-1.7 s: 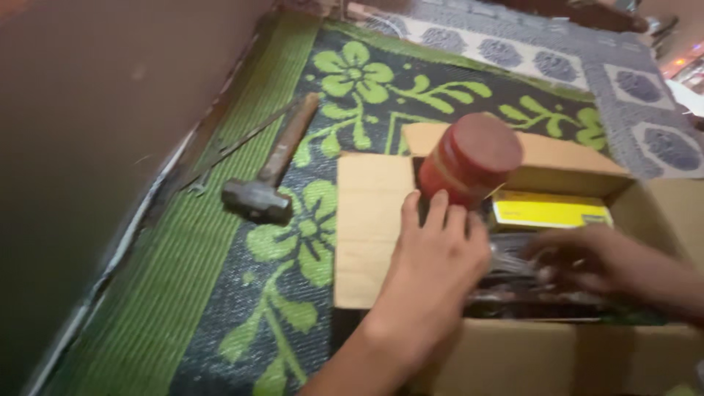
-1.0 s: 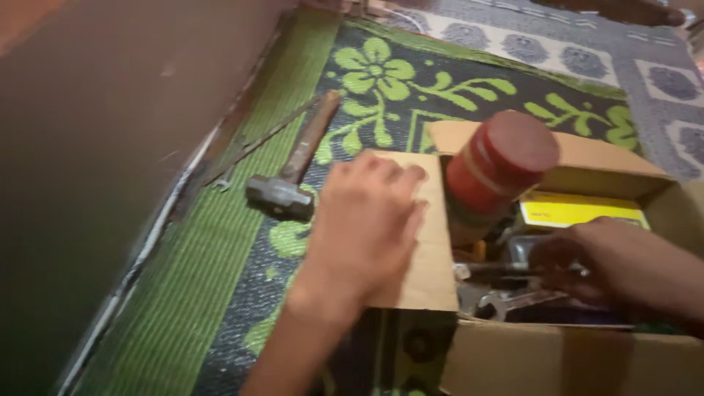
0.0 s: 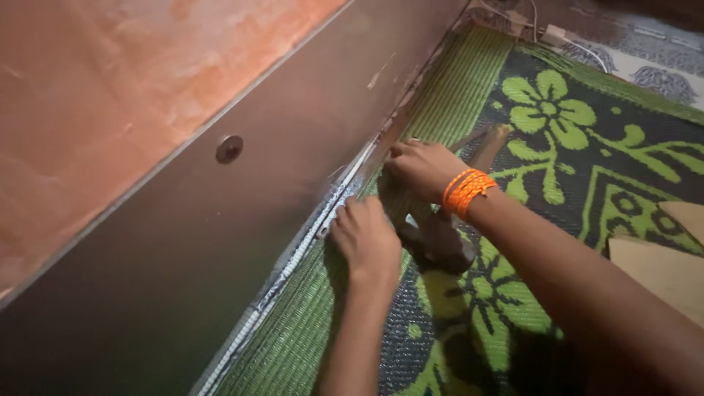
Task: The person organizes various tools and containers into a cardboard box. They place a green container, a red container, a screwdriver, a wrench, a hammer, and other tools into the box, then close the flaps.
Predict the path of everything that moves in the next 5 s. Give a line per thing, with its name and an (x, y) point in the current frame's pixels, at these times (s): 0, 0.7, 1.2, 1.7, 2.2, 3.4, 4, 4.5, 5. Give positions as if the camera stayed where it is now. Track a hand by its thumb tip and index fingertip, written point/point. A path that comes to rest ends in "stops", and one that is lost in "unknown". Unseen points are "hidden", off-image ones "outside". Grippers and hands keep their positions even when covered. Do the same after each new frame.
hacksaw blades: (456, 144) (456, 144) (456, 144) (456, 144) (456, 144) (387, 165) (492, 363) outside outside
small silver wrench: (330, 225) (329, 230) (469, 218) (631, 335) outside hidden hidden outside outside
left hand: (373, 213)/(371, 211) (379, 228)/(368, 222) (465, 227)/(445, 223) outside outside (365, 182)/(362, 179) outside/(372, 374) unknown
right hand: (402, 182)/(397, 173) (410, 193)/(403, 182) (525, 221)/(500, 200) outside outside (422, 172)/(404, 160) outside unknown

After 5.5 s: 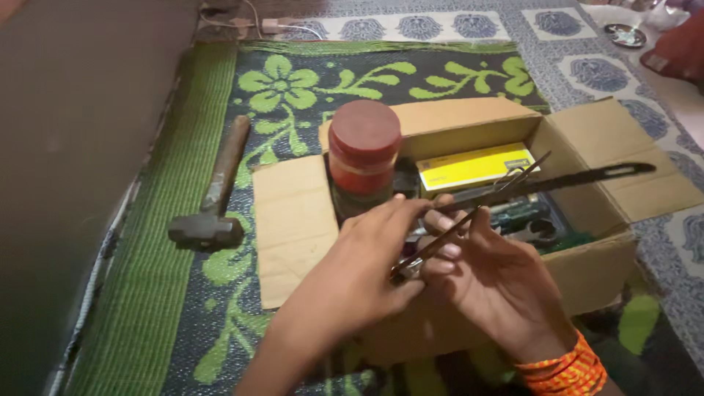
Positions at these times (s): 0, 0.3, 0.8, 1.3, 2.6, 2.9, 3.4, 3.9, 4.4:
sledge hammer: (215, 200) (215, 200) (215, 200) (215, 200) (215, 200) (215, 200) (192, 203) (209, 197) (210, 181)
hacksaw blades: (495, 196) (515, 174) (534, 189) (510, 234) (466, 263) (452, 265) hidden hidden hidden
left hand: (426, 274)/(430, 198) (453, 238)/(449, 206) (492, 238)/(477, 218) (482, 252)/(482, 245) (435, 261)/(420, 255) (349, 177)/(347, 169) (191, 240)/(156, 240) (207, 224)/(164, 236) (113, 216)/(83, 245)
right hand: (484, 210)/(445, 203) (508, 202)/(479, 202) (545, 198)/(533, 204) (630, 193)/(698, 173) (514, 251)/(486, 240) (517, 257)/(490, 248) (226, 198)/(217, 180) (193, 210)/(186, 206) (165, 224)/(147, 213)

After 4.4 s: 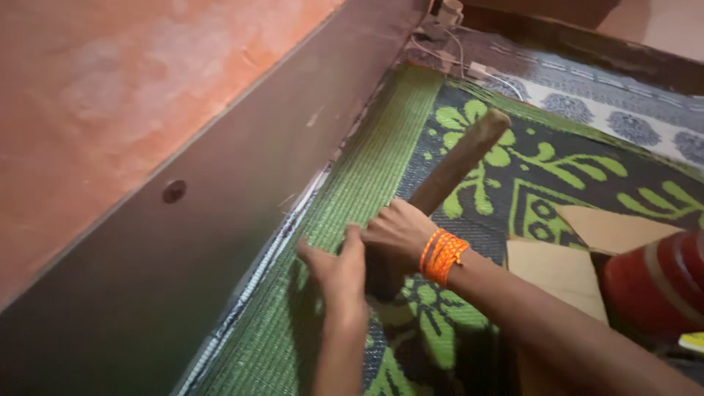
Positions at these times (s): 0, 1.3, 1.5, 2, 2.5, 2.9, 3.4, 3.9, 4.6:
cardboard box: (616, 303) outside outside (658, 389) outside outside (672, 395) outside (628, 384)
red container: (658, 283) outside outside outside outside outside outside outside outside
sledge hammer: (412, 215) (411, 290) stops
left hand: (350, 222)/(301, 230) (569, 230)/(575, 244) (639, 255)/(632, 250) (672, 294)/(656, 270) outside/(685, 294) (703, 349)/(672, 286) outside outside outside
right hand: (370, 243)/(365, 227) outside outside outside outside outside outside outside outside

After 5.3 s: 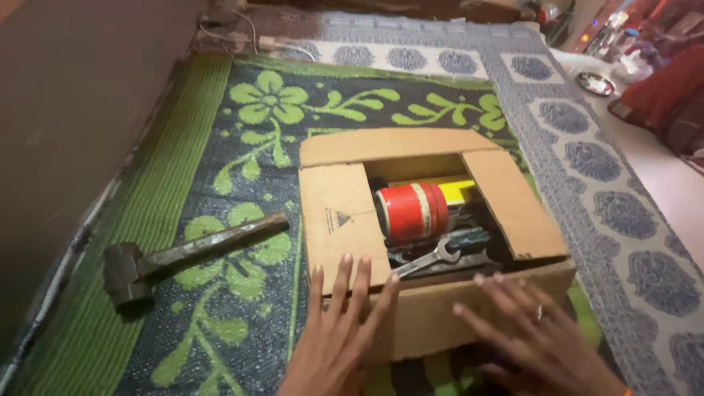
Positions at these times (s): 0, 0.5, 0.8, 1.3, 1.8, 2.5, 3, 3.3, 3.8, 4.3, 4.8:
cardboard box: (435, 240) (436, 241) (422, 245) (419, 244) (412, 240) (418, 230) (418, 223) (417, 225) (402, 201) (389, 185) (412, 222)
left hand: (360, 369)/(392, 277) (401, 373)/(380, 292) (407, 314)/(380, 268) (244, 272)/(219, 252) (291, 230)/(287, 223) (278, 207)/(265, 231) (274, 176)/(271, 210) (267, 176)/(273, 186) (267, 203)/(263, 197) (259, 192)/(256, 203) (254, 190)/(250, 222)
right hand: (476, 370)/(463, 309) (525, 357)/(510, 306) (496, 291)/(484, 258) (575, 229)/(599, 219) (555, 214)/(537, 241) (565, 209)/(557, 228) (556, 205)/(545, 201) (559, 202)/(538, 204) (512, 185)/(496, 191) (513, 197)/(499, 205) (540, 200)/(524, 212)

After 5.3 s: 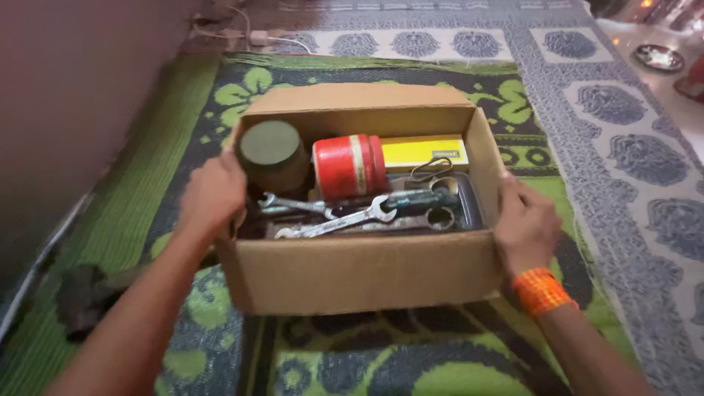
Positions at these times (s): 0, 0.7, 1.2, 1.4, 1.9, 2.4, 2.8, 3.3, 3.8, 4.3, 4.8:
left hand: (229, 150)/(228, 173) (233, 146)/(231, 169) (231, 142)/(235, 171) (232, 142)/(236, 170) (226, 146)/(200, 167) (184, 108)/(167, 125) (239, 130)/(237, 136) (270, 178)/(263, 157) (268, 177)/(263, 157) (270, 176)/(265, 157) (270, 179)/(268, 161)
right hand: (508, 175)/(505, 191) (488, 164)/(493, 179) (491, 165)/(500, 180) (491, 165)/(500, 183) (491, 168)/(495, 181) (490, 166)/(539, 151) (492, 169)/(532, 154) (492, 170)/(531, 158) (496, 166)/(519, 172) (482, 160)/(570, 137) (436, 164)/(458, 164)

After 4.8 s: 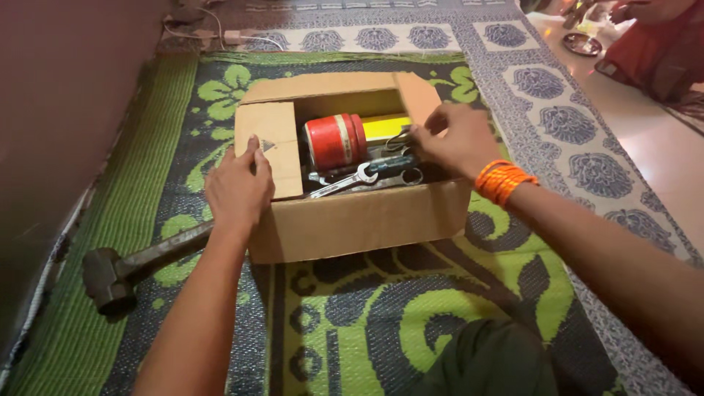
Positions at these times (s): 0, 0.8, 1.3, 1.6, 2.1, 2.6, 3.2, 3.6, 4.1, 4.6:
cardboard box: (352, 171) (349, 163) (349, 162) (349, 152) (343, 147) (341, 133) (345, 131) (343, 130) (348, 125) (354, 139)
left hand: (261, 153)/(256, 136) (255, 148)/(251, 134) (241, 179)/(195, 183) (201, 150)/(215, 160) (179, 163)/(224, 163) (181, 141)/(228, 120) (309, 158)/(297, 125) (313, 142)/(302, 108) (311, 138)/(307, 107) (313, 139)/(297, 107)
right hand: (415, 132)/(434, 131) (433, 125)/(441, 111) (435, 115)/(437, 107) (424, 115)/(425, 107) (459, 137)/(433, 108) (482, 65)/(437, 111) (352, 119)/(354, 83) (342, 68)/(365, 33) (446, 12)/(424, 37) (390, 85)/(402, 80)

